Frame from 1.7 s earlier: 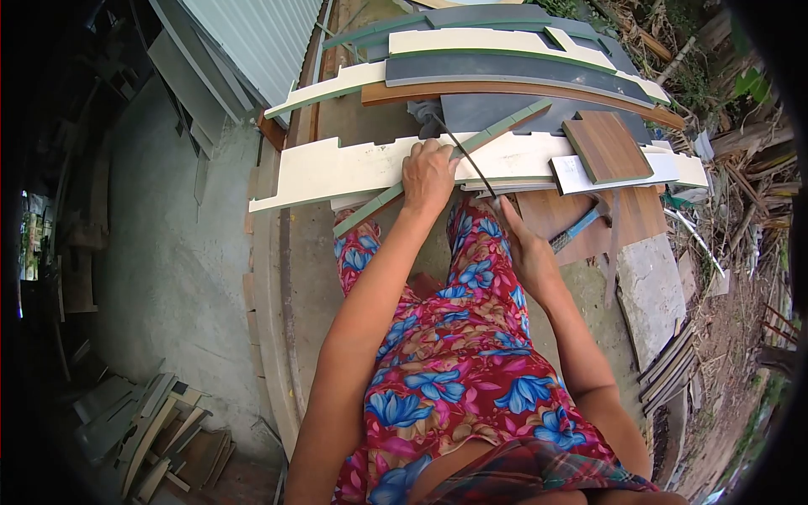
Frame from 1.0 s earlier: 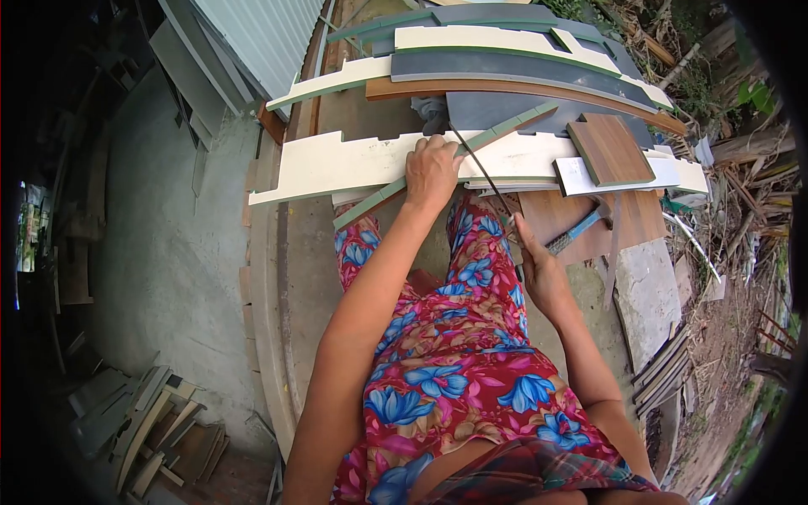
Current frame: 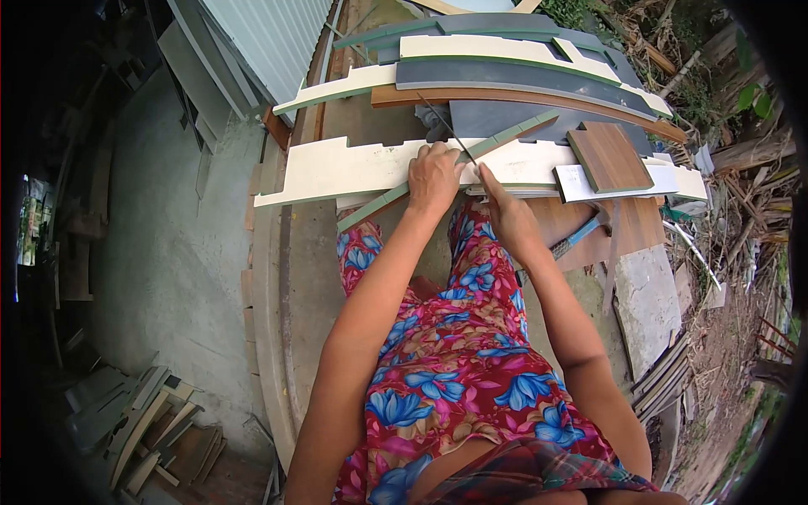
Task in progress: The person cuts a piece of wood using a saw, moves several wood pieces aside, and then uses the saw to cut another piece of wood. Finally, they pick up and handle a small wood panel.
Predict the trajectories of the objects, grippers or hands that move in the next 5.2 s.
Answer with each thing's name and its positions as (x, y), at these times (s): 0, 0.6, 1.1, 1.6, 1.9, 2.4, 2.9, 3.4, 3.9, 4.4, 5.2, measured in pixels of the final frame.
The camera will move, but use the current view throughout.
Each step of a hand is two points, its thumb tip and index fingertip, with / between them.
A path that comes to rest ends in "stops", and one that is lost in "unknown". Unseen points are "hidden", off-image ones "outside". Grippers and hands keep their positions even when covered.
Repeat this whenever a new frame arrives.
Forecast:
narrow hand saw with wrapped handle: (465, 149) (462, 144) (455, 138) (538, 200) (528, 192) (515, 192) (492, 157) (478, 137) (484, 143) (521, 217) (554, 222)
right hand: (495, 204)/(487, 168) (495, 200)/(481, 162) (486, 183)/(475, 150) (559, 271)/(557, 230) (549, 253)/(548, 215) (538, 251)/(537, 215) (514, 212)/(510, 177) (504, 190)/(499, 155) (510, 194)/(504, 161) (543, 280)/(543, 242) (561, 290)/(567, 254)

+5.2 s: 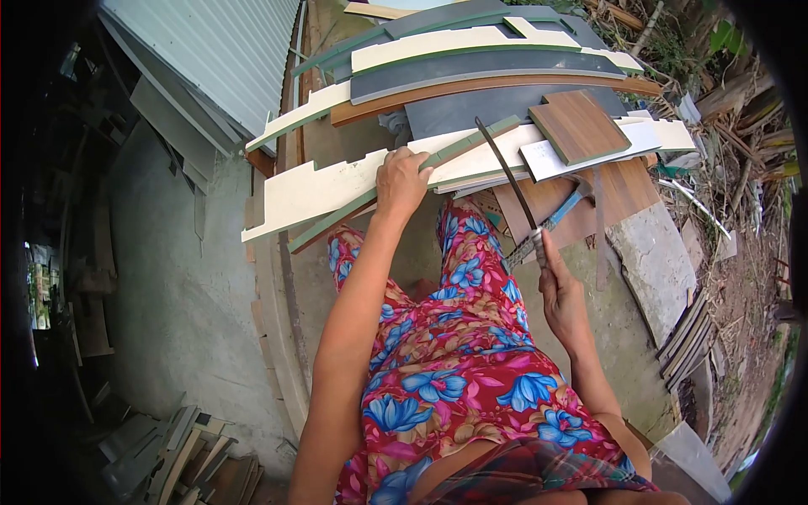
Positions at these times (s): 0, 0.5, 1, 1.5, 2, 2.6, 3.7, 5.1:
narrow hand saw with wrapped handle: (524, 205) (497, 186) (494, 187) (478, 160) (463, 136) (460, 133) (503, 192) (482, 155)
long green-edged wood strip: (403, 178) (402, 177) (401, 179) (399, 179) (399, 179) (399, 180) (386, 188) (382, 189)
left hand: (429, 171)/(424, 157) (461, 161)/(456, 143) (464, 159)/(459, 147) stops
right hand: (544, 273)/(543, 234) (520, 247)/(519, 209) (515, 246)/(515, 205) (499, 214)/(497, 175) (493, 190)/(486, 156) (488, 184)/(484, 151) (526, 249)/(526, 212) (508, 208)/(503, 176)

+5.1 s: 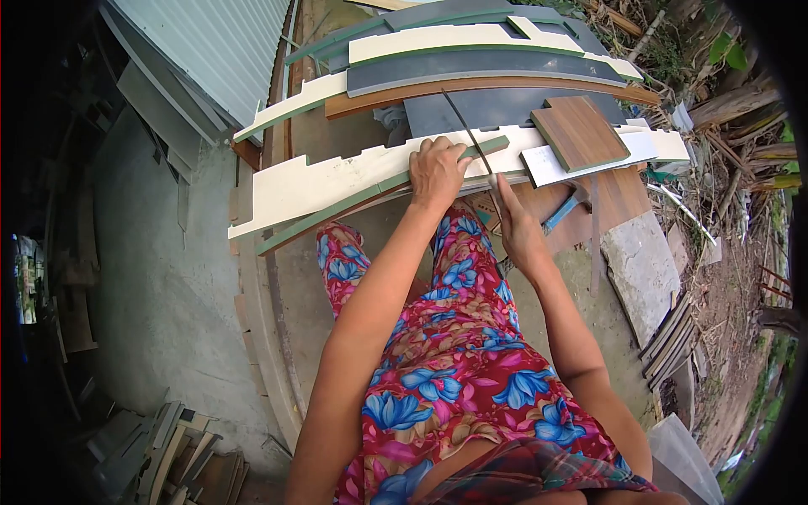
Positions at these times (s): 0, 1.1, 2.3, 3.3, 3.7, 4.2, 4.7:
narrow hand saw with wrapped handle: (484, 157) (469, 133) (515, 193) (591, 191) (618, 193) (628, 209) (627, 214)
long green-edged wood strip: (381, 188) (383, 188) (374, 179) (426, 56) stops
left hand: (468, 162)/(463, 150) (467, 160)/(462, 147) (379, 189)/(368, 174) (444, 68)/(441, 50) (557, 150)/(555, 103) (573, 186)/(556, 108) (564, 171)/(550, 98)
right hand: (507, 212)/(503, 179) (499, 187)/(494, 157) (531, 259)/(535, 219) (586, 262)/(604, 226) (604, 256)/(624, 223) (610, 269)/(629, 242) (609, 272)/(627, 245)

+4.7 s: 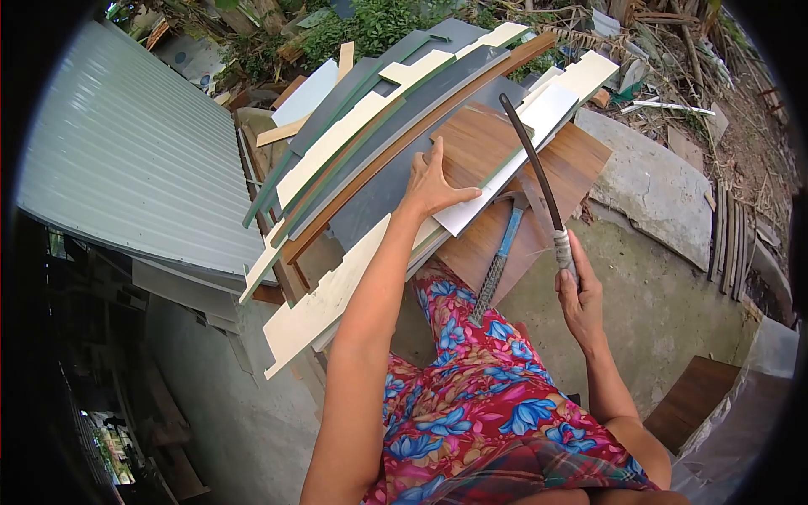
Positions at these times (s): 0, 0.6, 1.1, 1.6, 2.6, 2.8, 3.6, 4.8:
narrow hand saw with wrapped handle: (550, 202) (506, 221) (460, 251) (442, 261) (445, 257) (449, 251) (438, 258) (439, 256)
small brown wood-grain panel: (478, 149) (370, 240) (365, 268) (361, 273) (338, 252) (353, 244) (350, 233) (344, 245)
left hand: (478, 199)/(432, 139) (367, 290)/(329, 234) (372, 324)/(323, 281) (379, 328)/(338, 304) (338, 287)/(326, 275) (348, 280)/(335, 268) (341, 266)/(329, 256) (337, 278)/(325, 262)
right hand: (563, 272)/(569, 233) (528, 287)/(530, 246) (496, 307)/(488, 270) (483, 313)/(471, 279) (483, 313)/(473, 277) (486, 311)/(477, 274) (478, 313)/(468, 276) (478, 314)/(469, 278)

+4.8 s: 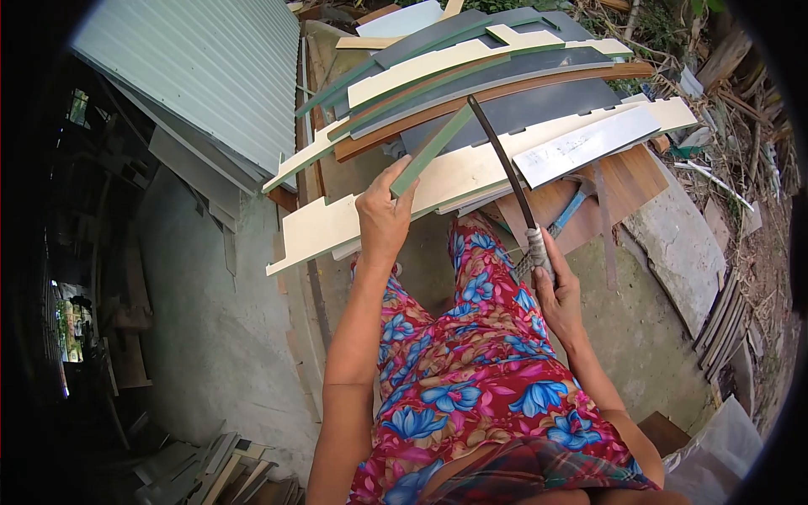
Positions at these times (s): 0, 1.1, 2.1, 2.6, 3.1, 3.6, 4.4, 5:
narrow hand saw with wrapped handle: (521, 199) (505, 206) (493, 211) (493, 210) (488, 217) (488, 219) (501, 232) (507, 237)
small brown wood-grain panel: (432, 151) (416, 187) (410, 203) (414, 204) stops
left hand: (412, 182)/(406, 159) (423, 244)/(437, 212) (427, 189)/(383, 157) (428, 173)/(398, 151) (428, 175)/(401, 150) (421, 170)/(394, 151) (415, 167)/(394, 154) (414, 166)/(393, 155)
right hand: (538, 270)/(542, 231) (524, 270)/(526, 235) (516, 266)/(517, 232) (520, 267)/(518, 233) (516, 271)/(511, 235) (518, 269)/(513, 235) (530, 281)/(523, 247) (538, 287)/(530, 257)

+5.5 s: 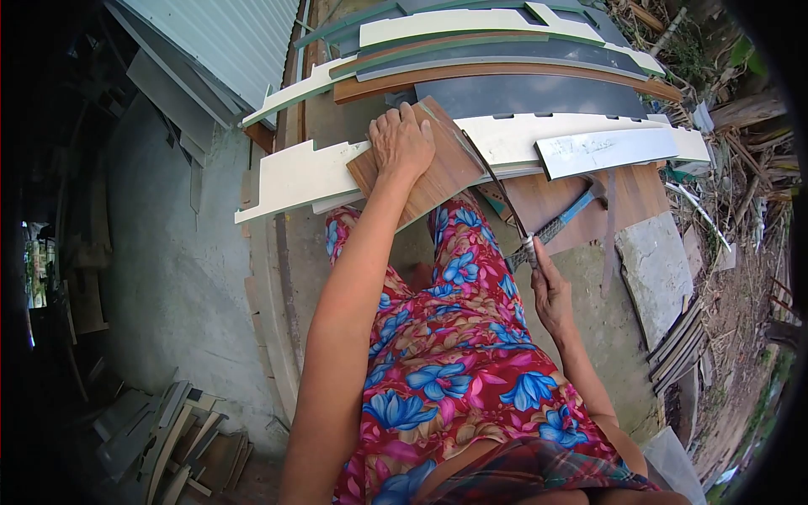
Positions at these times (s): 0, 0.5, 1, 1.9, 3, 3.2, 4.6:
narrow hand saw with wrapped handle: (514, 213) (477, 157) (509, 203) (480, 158) (497, 216) (492, 213) (478, 208)
left hand: (425, 123)/(404, 106) (425, 124)/(403, 107) (428, 124)/(407, 110) (428, 124)/(407, 111) (403, 123)/(405, 106) (372, 125)/(400, 111) (366, 136)/(396, 112)
right hand: (537, 271)/(537, 238) (513, 214)/(504, 179) (537, 260)/(529, 224) (509, 218)/(503, 183) (520, 282)/(520, 247) (514, 277)/(517, 243) (490, 274)/(498, 240)

